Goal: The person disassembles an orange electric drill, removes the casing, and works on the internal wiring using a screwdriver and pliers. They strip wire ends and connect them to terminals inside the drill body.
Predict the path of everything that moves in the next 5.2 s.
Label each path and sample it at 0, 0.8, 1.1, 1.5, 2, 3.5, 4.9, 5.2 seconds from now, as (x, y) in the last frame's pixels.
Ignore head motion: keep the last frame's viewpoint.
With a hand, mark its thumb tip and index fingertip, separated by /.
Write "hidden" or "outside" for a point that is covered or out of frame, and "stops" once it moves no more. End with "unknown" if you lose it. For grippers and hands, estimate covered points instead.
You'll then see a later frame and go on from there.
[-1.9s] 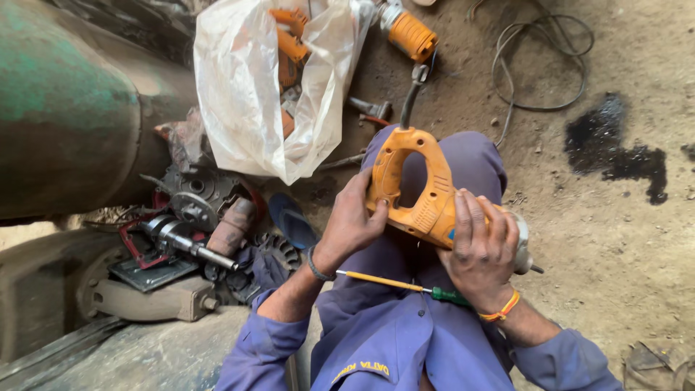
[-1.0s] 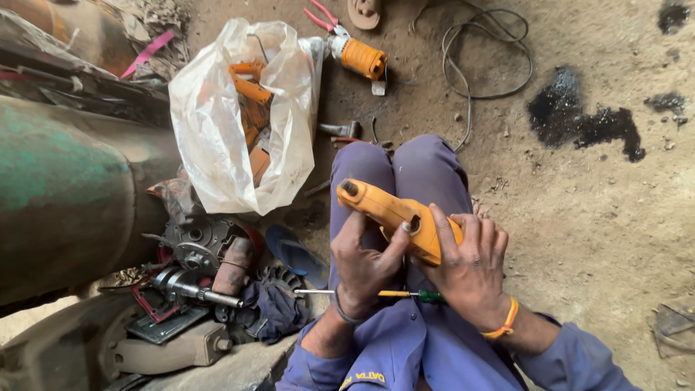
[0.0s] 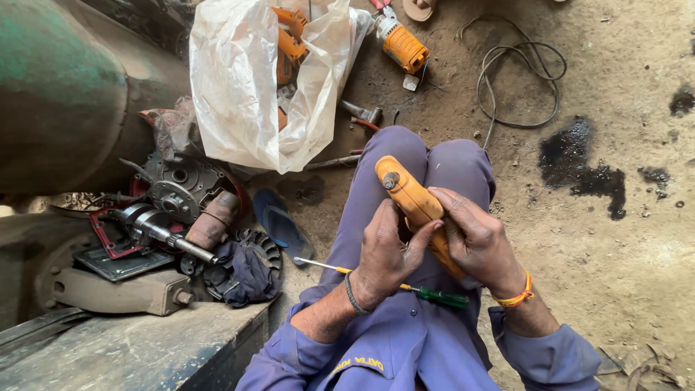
orange electric drill: (426, 212) (440, 212) (461, 203) (426, 200) (407, 221) (418, 200) (514, 260) (505, 261)
yellow-sleeved screwdriver shaft: (343, 270) (345, 266) (310, 276) (328, 224) (366, 227) (403, 261) hidden (330, 170)
green screwdriver handle: (442, 298) (442, 278) (421, 272) (349, 186) (403, 193) (459, 217) (347, 75) (361, 50)
left hand: (437, 223)/(415, 204) (424, 287)/(412, 276) (402, 280)/(399, 270) (349, 210)/(358, 205) (380, 216)/(384, 221) (414, 257)/(429, 275) (341, 124)/(340, 121) (330, 160)/(331, 155)
right hand: (447, 218)/(437, 189) (457, 200)/(456, 172) (487, 180)/(481, 160) (415, 227)/(477, 175) (420, 186)/(427, 132) (450, 220)/(469, 210) (554, 240)/(564, 231) (557, 239)/(564, 234)

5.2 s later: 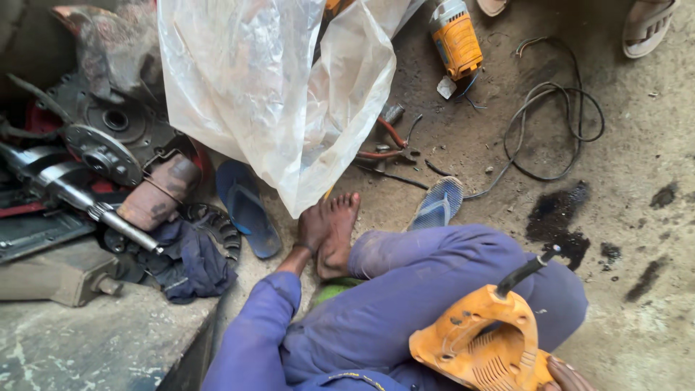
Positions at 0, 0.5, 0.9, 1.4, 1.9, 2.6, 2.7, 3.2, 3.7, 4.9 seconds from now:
orange electric drill: (494, 364) (495, 375) (489, 367) (496, 371) outside stops
yellow-sleeved screwdriver shaft: (328, 193) (441, 76) (439, 65) (435, 83) (485, 307) (429, 340) (418, 345) outside (347, 360) (237, 344)
green screwdriver handle: (425, 74) (487, 29) (487, 31) (480, 56) outside (440, 373) (432, 378) outside hidden (434, 387)
left hand: (333, 182)/(332, 171) (439, 71)/(429, 87) (439, 60)/(425, 75) (440, 80)/(419, 97) (426, 295)/(424, 283) (376, 289)/(426, 333) (370, 275)/(397, 329) (358, 358)/(397, 388) (271, 276)/(326, 295) (163, 327)/(222, 349)
right hand: (550, 360)/(552, 347) (544, 367)/(550, 349) (527, 368)/(536, 349) (549, 367)/(554, 354) outside (457, 359)/(427, 381) (455, 363)/outside outside/(447, 371) outside outside/(437, 359)

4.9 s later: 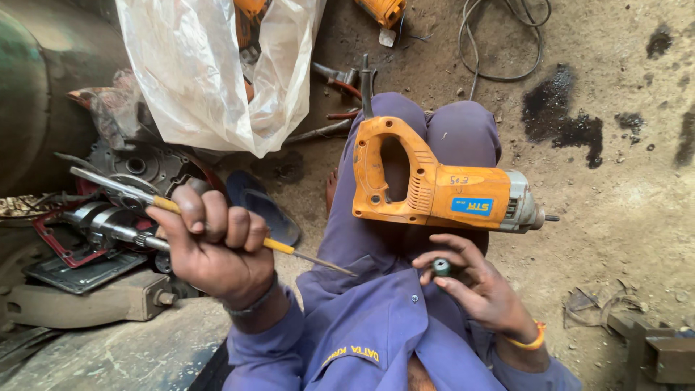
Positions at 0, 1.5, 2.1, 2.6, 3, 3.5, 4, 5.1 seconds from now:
orange electric drill: (443, 195) (443, 195) (443, 195) (427, 197) (427, 201) (443, 201) (435, 170) (436, 161)
yellow-sleeved screwdriver shaft: (217, 226) (357, 201) (362, 161) (326, 192) (280, 230) (298, 237) (386, 228) (494, 169)
green screwdriver handle: (441, 266) (420, 237) (428, 203) (312, 211) (163, 198) (129, 239) hidden hidden
left hand: (150, 210)/(204, 228) (282, 160)/(323, 176) (331, 154)/(319, 135) (332, 212)/(332, 206) (183, 223)/(227, 194) (153, 269)/(215, 236) (329, 309)/(239, 360) (534, 362)/(369, 390)
right hand: (442, 281)/(434, 240) (404, 225)/(413, 206) (405, 196)/(408, 173) (451, 216)/(485, 157) (435, 233)/(457, 182) (429, 228)/(470, 176) (414, 201)/(458, 137) (415, 199)/(454, 140)

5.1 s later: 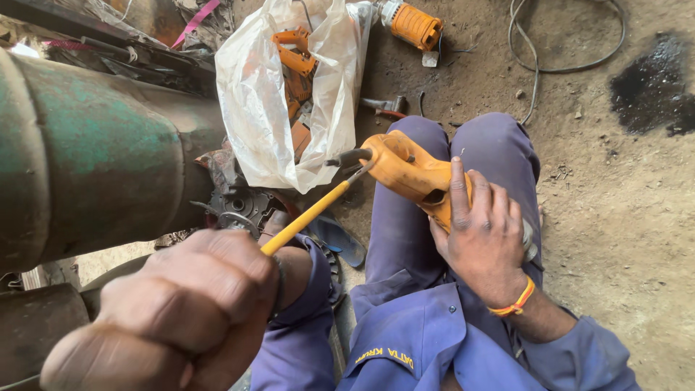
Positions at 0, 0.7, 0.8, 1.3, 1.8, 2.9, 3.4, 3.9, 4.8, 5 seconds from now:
orange electric drill: (432, 185) (431, 182) (431, 181) (439, 179) (434, 186) (436, 187) (401, 179) (438, 214) (415, 185) (411, 176)
yellow-sleeved screwdriver shaft: (304, 219) (294, 201) (291, 201) (280, 128) (337, 94) (356, 196) (324, 247) (276, 281) (342, 257) (349, 254)
green screwdriver handle: hidden (41, 332) (39, 327) (58, 106) hidden (240, 298) outside (212, 380) (351, 272) outside
orange drill handle cover: hidden hidden hidden hidden hidden hidden hidden hidden (360, 184) (375, 189)
left hand: (247, 350)/(173, 357) (60, 361)/(135, 299) (55, 359)/(134, 295) (32, 127)/(107, 127) outside/(229, 19) (278, 276)/(332, 230) outside/(256, 342) (305, 289)/(329, 300) (366, 277)/(396, 230) (232, 364)/(271, 309)
right hand: (435, 220)/(458, 160) (437, 218)/(458, 156) (437, 217)/(458, 156) (441, 219)/(464, 150) (440, 221)/(458, 155) (442, 227)/(453, 152) (400, 209)/(402, 162) (426, 180)/(410, 165) (418, 191)/(405, 172) (415, 188)/(404, 166)

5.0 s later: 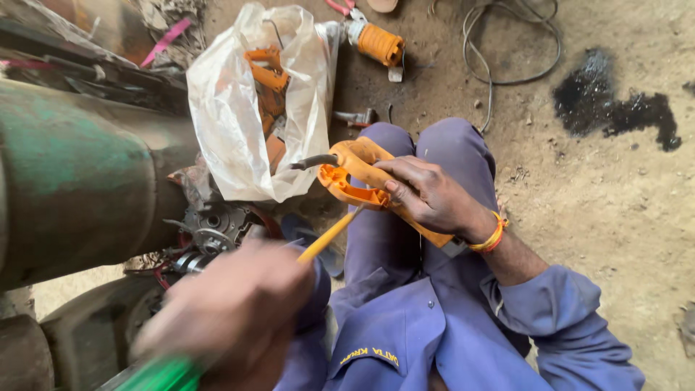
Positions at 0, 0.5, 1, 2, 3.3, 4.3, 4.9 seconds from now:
orange electric drill: (382, 174) (419, 182) (437, 164) (429, 195) (423, 193) (450, 187) (441, 191)
yellow-sleeved screwdriver shaft: (326, 239) (355, 304) (366, 303) (388, 299) stops
green screwdriver handle: (161, 377) (445, 262) (494, 283) stops
orange drill handle cover: (350, 189) (381, 162) (413, 130) (397, 183) (309, 210) (332, 254) (339, 257)
left hand: (217, 337)/(253, 292) (434, 275)/(427, 267) (469, 260)/(467, 257) (410, 230)/(396, 200) (330, 249)/(320, 230) (319, 247)/(316, 240) (342, 152)/(334, 150)
right hand: (387, 186)/(375, 167) (406, 198)/(414, 132) (422, 172)/(443, 122) (471, 226)/(428, 162) (451, 232)/(429, 158) (488, 223)/(470, 157) (478, 238)/(470, 159)

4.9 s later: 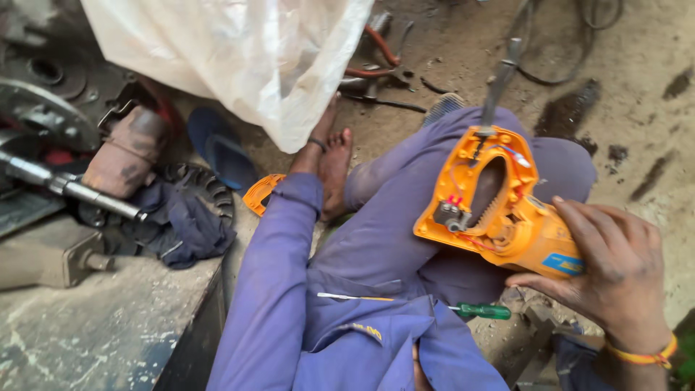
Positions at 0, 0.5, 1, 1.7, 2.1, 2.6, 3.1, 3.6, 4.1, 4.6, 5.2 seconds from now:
orange electric drill: (519, 226) (538, 239) stops
grey power cable: (554, 49) (515, 70) (382, 197) (377, 218) (377, 219) (385, 216) (377, 218) (379, 218) stops
left hand: (351, 70)/(334, 56) (332, 110)/(333, 102) (371, 335)/(392, 330) (374, 324)/(391, 309) (405, 323)/(432, 302) (367, 270)/(363, 270) (408, 306)/(407, 298) (407, 297)/(439, 283) (414, 295)/(419, 280) (410, 309)/(418, 283) (414, 309)/(423, 285)
right hand: (518, 280)/(565, 204) (556, 322)/(595, 287) (387, 315)/(378, 287) (423, 301)/(417, 299) (419, 289)/(414, 291) (423, 301)/(427, 296) (418, 299)/(417, 293) (430, 292)/(432, 287) (436, 288)/(439, 284) (436, 291)/(440, 289) (431, 288)/(433, 284)

